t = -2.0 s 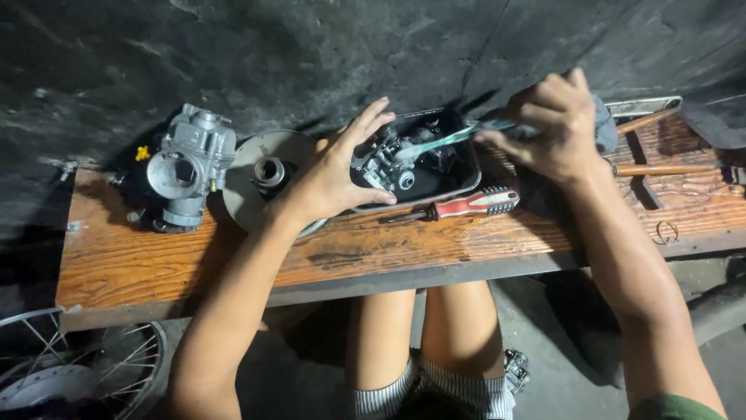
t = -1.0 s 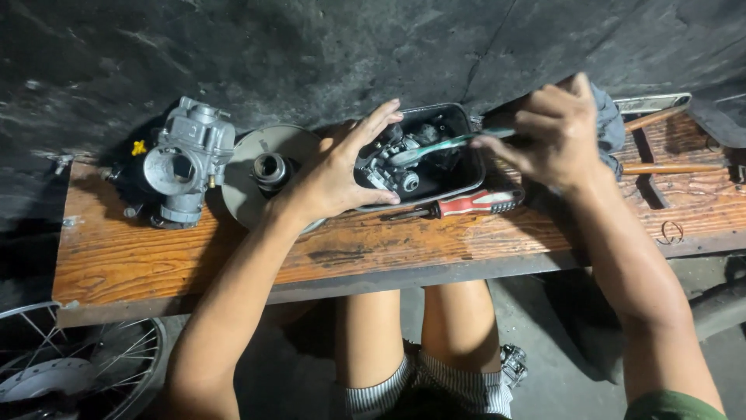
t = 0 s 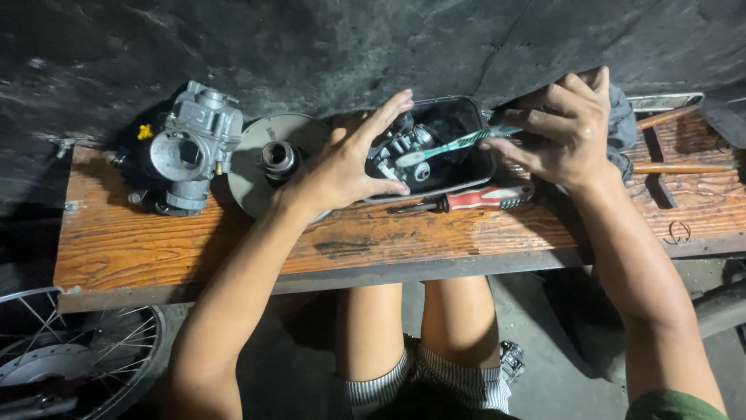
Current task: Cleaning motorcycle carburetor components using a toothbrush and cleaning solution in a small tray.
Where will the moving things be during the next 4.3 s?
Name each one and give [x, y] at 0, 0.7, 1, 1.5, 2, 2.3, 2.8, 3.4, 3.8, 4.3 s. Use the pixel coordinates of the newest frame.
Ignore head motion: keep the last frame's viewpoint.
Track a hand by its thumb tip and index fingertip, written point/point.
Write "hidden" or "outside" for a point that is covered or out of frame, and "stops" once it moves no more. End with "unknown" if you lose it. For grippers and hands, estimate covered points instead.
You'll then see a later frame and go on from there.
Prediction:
green and white toothbrush: [460, 142] [464, 133] [477, 141] [486, 146] [490, 143] [490, 133] [467, 154] [464, 146] [461, 139] [473, 125]
right hand: [480, 140]/[503, 121] [487, 140]/[538, 137] [499, 142]/[517, 115] [506, 148]/[524, 112] [505, 144]/[520, 114] [509, 134]/[535, 107] [484, 159]/[512, 136] [486, 143]/[519, 135] [480, 136]/[515, 131] [494, 130]/[537, 125]

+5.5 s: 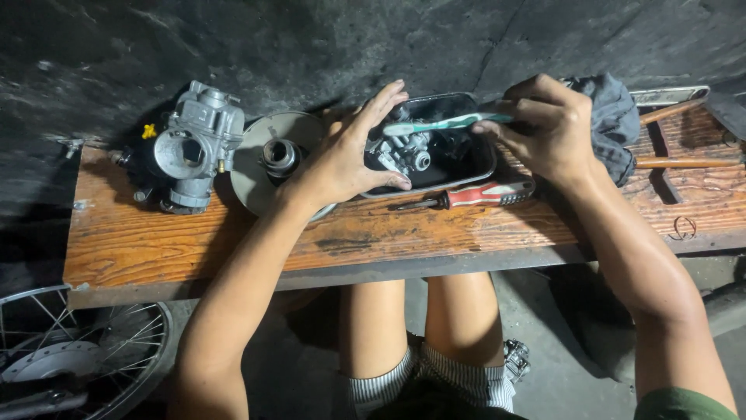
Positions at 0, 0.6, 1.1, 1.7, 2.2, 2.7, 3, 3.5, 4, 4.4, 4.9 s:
green and white toothbrush: [449, 123] [460, 122] [457, 122] [458, 122] [452, 124] [462, 112] [453, 119] [464, 110] [469, 106] [469, 122] [457, 123]
right hand: [477, 131]/[492, 111] [488, 120]/[500, 101] [486, 123]/[501, 102] [487, 119]/[504, 97] [479, 122]/[493, 98] [493, 113]/[512, 89] [482, 120]/[497, 95] [497, 109]/[512, 88] [499, 106]/[515, 82] [496, 123]/[511, 98] [490, 120]/[507, 109]

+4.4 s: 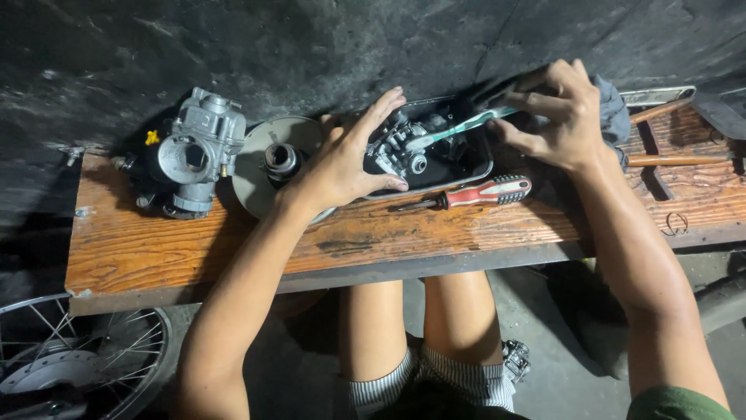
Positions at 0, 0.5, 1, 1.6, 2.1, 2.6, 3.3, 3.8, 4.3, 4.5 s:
green and white toothbrush: [465, 125] [454, 126] [465, 123] [475, 145] [475, 130] [471, 119] [457, 134] [465, 136] [460, 126] [448, 111]
right hand: [492, 125]/[505, 100] [486, 122]/[502, 111] [491, 124]/[511, 98] [496, 135]/[534, 131] [503, 129]/[534, 112] [501, 114]/[521, 97] [484, 132]/[502, 123] [493, 127]/[506, 114] [493, 121]/[508, 108] [460, 112]/[496, 79]

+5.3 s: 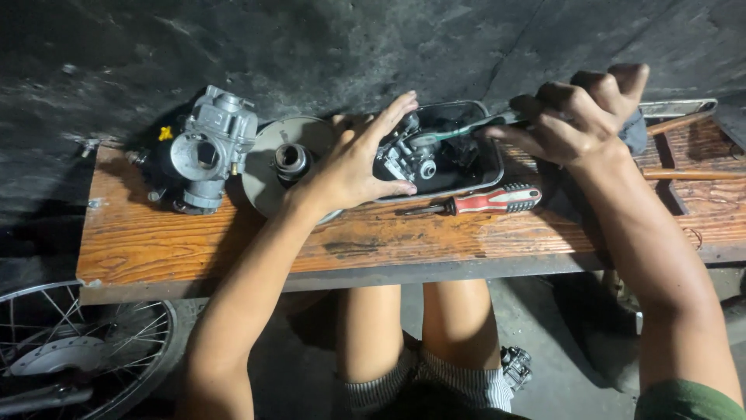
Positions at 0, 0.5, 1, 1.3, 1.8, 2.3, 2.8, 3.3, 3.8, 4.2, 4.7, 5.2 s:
left hand: [413, 196]/[411, 91] [413, 196]/[410, 93] [412, 196]/[408, 94] [411, 198]/[409, 95] [411, 199]/[410, 94] [412, 201]/[412, 96] [411, 201]/[411, 97] [414, 201]/[412, 99] [411, 200]/[426, 121] [412, 200]/[417, 151] [412, 199]/[413, 153] [410, 199]/[428, 139]
right hand: [484, 133]/[529, 116] [481, 134]/[532, 113] [478, 130]/[514, 103] [485, 126]/[552, 122] [484, 131]/[551, 132] [485, 134]/[521, 109] stops

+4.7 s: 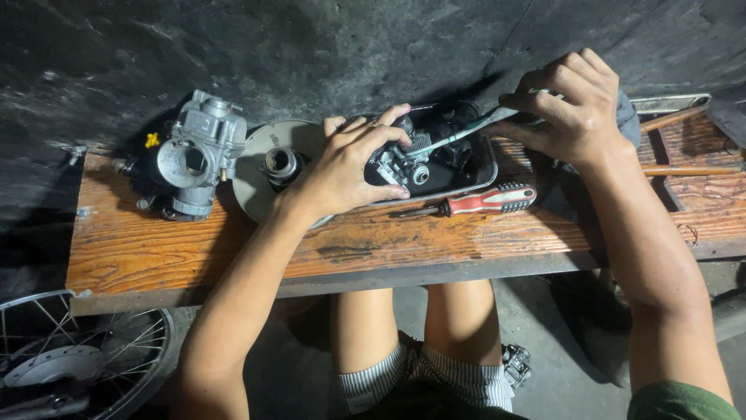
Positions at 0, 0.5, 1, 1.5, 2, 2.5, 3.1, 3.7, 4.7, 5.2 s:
green and white toothbrush: [465, 132] [468, 133] [470, 136] [467, 127] [467, 121] [472, 118] [473, 117] [470, 144] [445, 143] [467, 123]
left hand: [404, 199]/[404, 151] [403, 198]/[419, 138] [407, 203]/[408, 115] [406, 198]/[405, 109] [402, 194]/[407, 107] [402, 196]/[407, 107] [384, 190]/[407, 110] [385, 188]/[405, 106] [389, 191]/[403, 107] [405, 175]/[398, 159]
right hand: [482, 128]/[511, 100] [482, 128]/[513, 101] [485, 133]/[523, 104] [482, 125]/[526, 102] [484, 121]/[546, 108] [492, 117]/[529, 97] [488, 115]/[539, 103] [478, 141]/[503, 115] [462, 151]/[529, 160] [481, 125]/[563, 130]

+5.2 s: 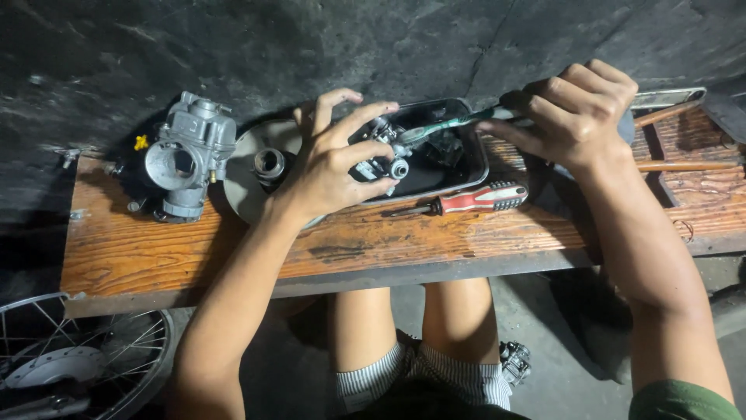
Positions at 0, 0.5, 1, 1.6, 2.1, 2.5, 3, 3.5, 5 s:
green and white toothbrush: [457, 121] [465, 107] [464, 122] [446, 131] [437, 135] [422, 137] [414, 180] [416, 188] [447, 130]
left hand: [396, 174]/[388, 159] [394, 158]/[396, 141] [384, 148]/[387, 126] [380, 168]/[390, 125] [375, 163]/[389, 119] [372, 160]/[388, 126] [378, 166]/[392, 125] [378, 168]/[390, 122] [376, 165]/[386, 123]
right hand: [471, 123]/[554, 127] [484, 108]/[526, 103] [478, 125]/[524, 105] [461, 136]/[518, 119] [459, 136]/[494, 129] [442, 140]/[489, 154] [427, 242]/[437, 182] [441, 245]/[430, 200] [474, 127]/[471, 114]

